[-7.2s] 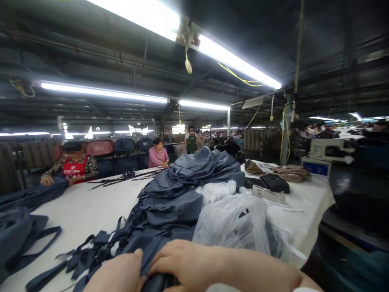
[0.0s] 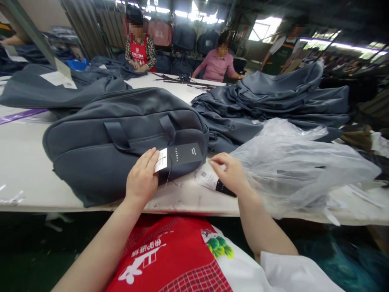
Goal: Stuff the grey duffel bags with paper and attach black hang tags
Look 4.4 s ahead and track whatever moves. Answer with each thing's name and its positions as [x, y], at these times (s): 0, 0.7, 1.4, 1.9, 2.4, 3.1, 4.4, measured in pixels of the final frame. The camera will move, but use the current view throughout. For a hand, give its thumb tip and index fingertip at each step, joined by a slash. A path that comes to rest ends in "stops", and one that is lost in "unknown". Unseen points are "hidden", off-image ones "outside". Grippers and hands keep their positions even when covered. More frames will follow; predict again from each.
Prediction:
black and white hang tag set: [178, 157] [172, 165] [172, 187] [170, 183] [175, 176] [165, 184] [159, 193]
black and white hang tag set: [215, 182] [225, 192] stops
left hand: [152, 167]/[160, 152] [156, 175]/[158, 156] [165, 174]/[165, 165] [155, 163]/[151, 162] [161, 173]/[161, 172] [170, 177]/[172, 171] [166, 183]/[164, 177]
right hand: [211, 162]/[209, 162] [180, 159]/[178, 160] [175, 166]/[171, 187] [180, 181]/[166, 186] [189, 149]/[177, 151] [167, 166]/[163, 165] [173, 160]/[164, 157]

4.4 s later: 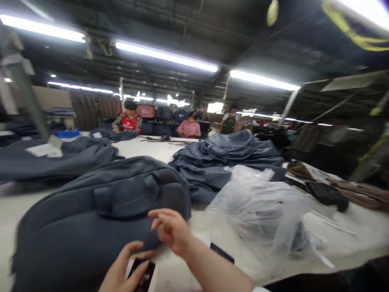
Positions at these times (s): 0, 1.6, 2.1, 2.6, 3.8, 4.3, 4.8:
grey duffel bag: [103, 219] [146, 197] [125, 217] [97, 244] [88, 248] [102, 222] [111, 232]
black and white hang tag set: [141, 274] hidden hidden hidden hidden hidden outside
right hand: [158, 221]/[149, 219] [142, 242]/[125, 235] unknown

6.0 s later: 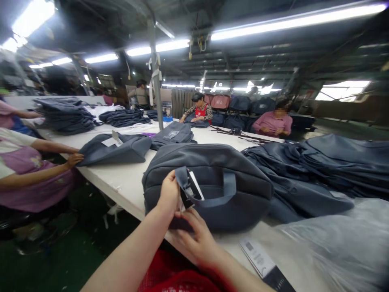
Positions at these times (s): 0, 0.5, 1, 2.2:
grey duffel bag: [207, 185] [219, 190] [203, 188] [220, 190]
black and white hang tag set: [190, 191] [197, 206] [202, 190] [210, 197]
left hand: [187, 173]/[186, 171] [187, 184]/[191, 180] [183, 176]/[186, 177] [161, 185]/[153, 181]
right hand: [182, 233]/[177, 215] [198, 206]/[193, 203] [209, 186]/[206, 190] [225, 223]/[217, 240]

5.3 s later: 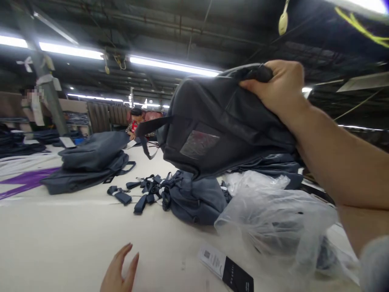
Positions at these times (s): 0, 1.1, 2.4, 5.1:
grey duffel bag: [225, 122] [93, 239] outside [137, 208]
left hand: [137, 254]/[133, 246] [52, 243]/[54, 235] [100, 202]/[102, 194] unknown
right hand: [242, 79]/[252, 82] [144, 253]/[121, 251] [112, 213]/[116, 210] [219, 179]/[221, 179]

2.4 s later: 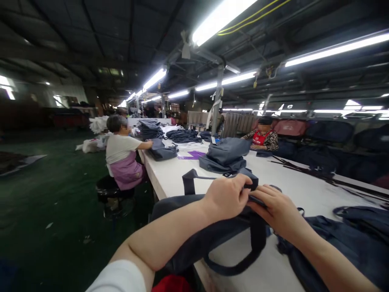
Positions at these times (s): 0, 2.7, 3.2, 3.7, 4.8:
grey duffel bag: [207, 227] [256, 215] [256, 215] hidden [206, 230]
right hand: [247, 202]/[248, 202] outside unknown

